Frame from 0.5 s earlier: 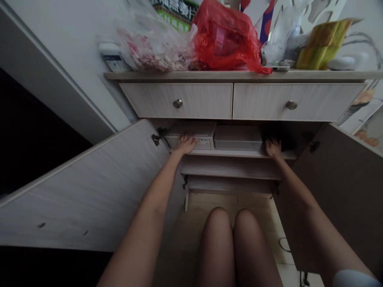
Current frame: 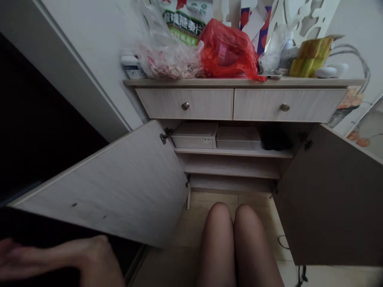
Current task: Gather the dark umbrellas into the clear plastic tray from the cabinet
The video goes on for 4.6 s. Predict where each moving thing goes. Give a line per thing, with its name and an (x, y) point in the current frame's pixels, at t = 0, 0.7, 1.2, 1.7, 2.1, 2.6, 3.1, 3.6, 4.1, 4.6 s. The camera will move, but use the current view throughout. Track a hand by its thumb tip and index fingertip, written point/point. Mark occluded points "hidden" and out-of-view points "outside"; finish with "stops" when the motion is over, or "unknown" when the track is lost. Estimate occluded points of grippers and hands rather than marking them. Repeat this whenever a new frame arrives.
left cabinet door: (120, 187) (181, 181) (196, 163) (196, 158) (197, 157) (195, 158) (194, 162) stops
right cabinet door: (329, 198) (284, 170) (271, 162) (272, 159) (271, 160) (272, 160) (273, 165) stops

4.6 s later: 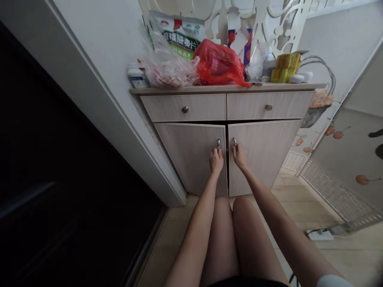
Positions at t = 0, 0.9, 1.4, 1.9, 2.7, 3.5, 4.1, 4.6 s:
left cabinet door: (194, 158) (169, 181) (149, 182) (127, 183) stops
right cabinet door: (261, 156) (286, 176) (306, 179) (325, 181) stops
clear plastic tray: (233, 139) (233, 139) (233, 139) (233, 139) (234, 139) (237, 191) stops
left hand: (220, 150)/(222, 153) (155, 195)/(158, 195) unknown
right hand: (233, 147)/(231, 148) (294, 192)/(289, 191) unknown

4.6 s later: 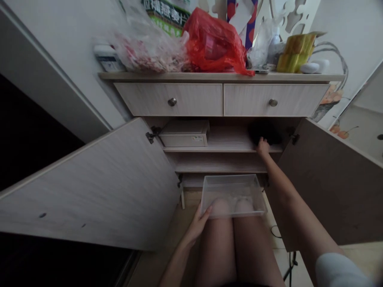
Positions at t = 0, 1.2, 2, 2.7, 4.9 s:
navy folded umbrella: (258, 136) (230, 187) (233, 185) stops
black folded umbrella: (267, 132) (267, 132) (266, 132) (259, 146) (232, 196)
right hand: (257, 145)/(260, 139) (253, 190)/(246, 185) (266, 141)/(270, 139) (268, 152)/(272, 154) (273, 144)/(275, 143)

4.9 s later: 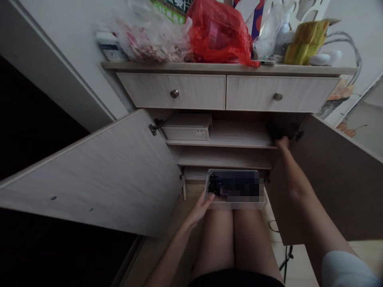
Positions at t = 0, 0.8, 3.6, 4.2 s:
clear plastic tray: (235, 189) (236, 192) hidden (255, 159)
white plastic drawer case: (187, 128) (187, 128) (193, 139) (195, 148)
dark patterned folded umbrella: (276, 133) (245, 196) (250, 193) (250, 193)
left hand: (214, 194)/(212, 185) (214, 196)/(211, 186) (168, 138)/(171, 141) (166, 150)/(170, 150)
right hand: (275, 141)/(277, 140) (265, 201)/(256, 190) unknown

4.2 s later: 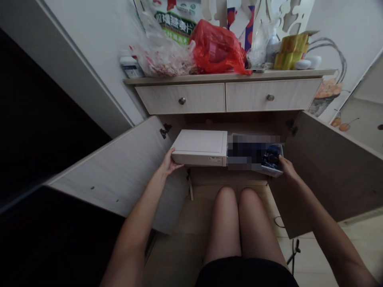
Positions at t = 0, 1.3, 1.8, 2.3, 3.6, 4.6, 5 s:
left cabinet door: (124, 174) (124, 174) (124, 174) (124, 174) (124, 174) (124, 174) (145, 173)
right cabinet door: (326, 175) (326, 175) (326, 175) (326, 175) (326, 175) (326, 175) (314, 173)
clear plastic tray: (255, 155) (256, 151) (256, 143) (256, 136) hidden hidden hidden
white plastic drawer case: (200, 147) (229, 148) (231, 132) (231, 132) (230, 127) stops
left hand: (175, 150)/(178, 150) (204, 149)/(205, 151) (208, 131)/(210, 135) (214, 138)/(209, 138) (217, 130)/(216, 129) (174, 163)/(176, 161) unknown
right hand: (277, 154)/(273, 159) (260, 136)/(246, 140) unknown

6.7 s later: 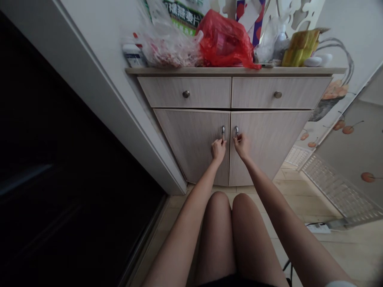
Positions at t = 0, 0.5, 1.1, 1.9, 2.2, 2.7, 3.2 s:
left hand: (225, 142)/(225, 144) (225, 139)/(226, 140) (226, 138)/(226, 139) (228, 142)/(225, 135) (224, 143)/(226, 141) (214, 140)/(214, 130) (225, 133)/(223, 130)

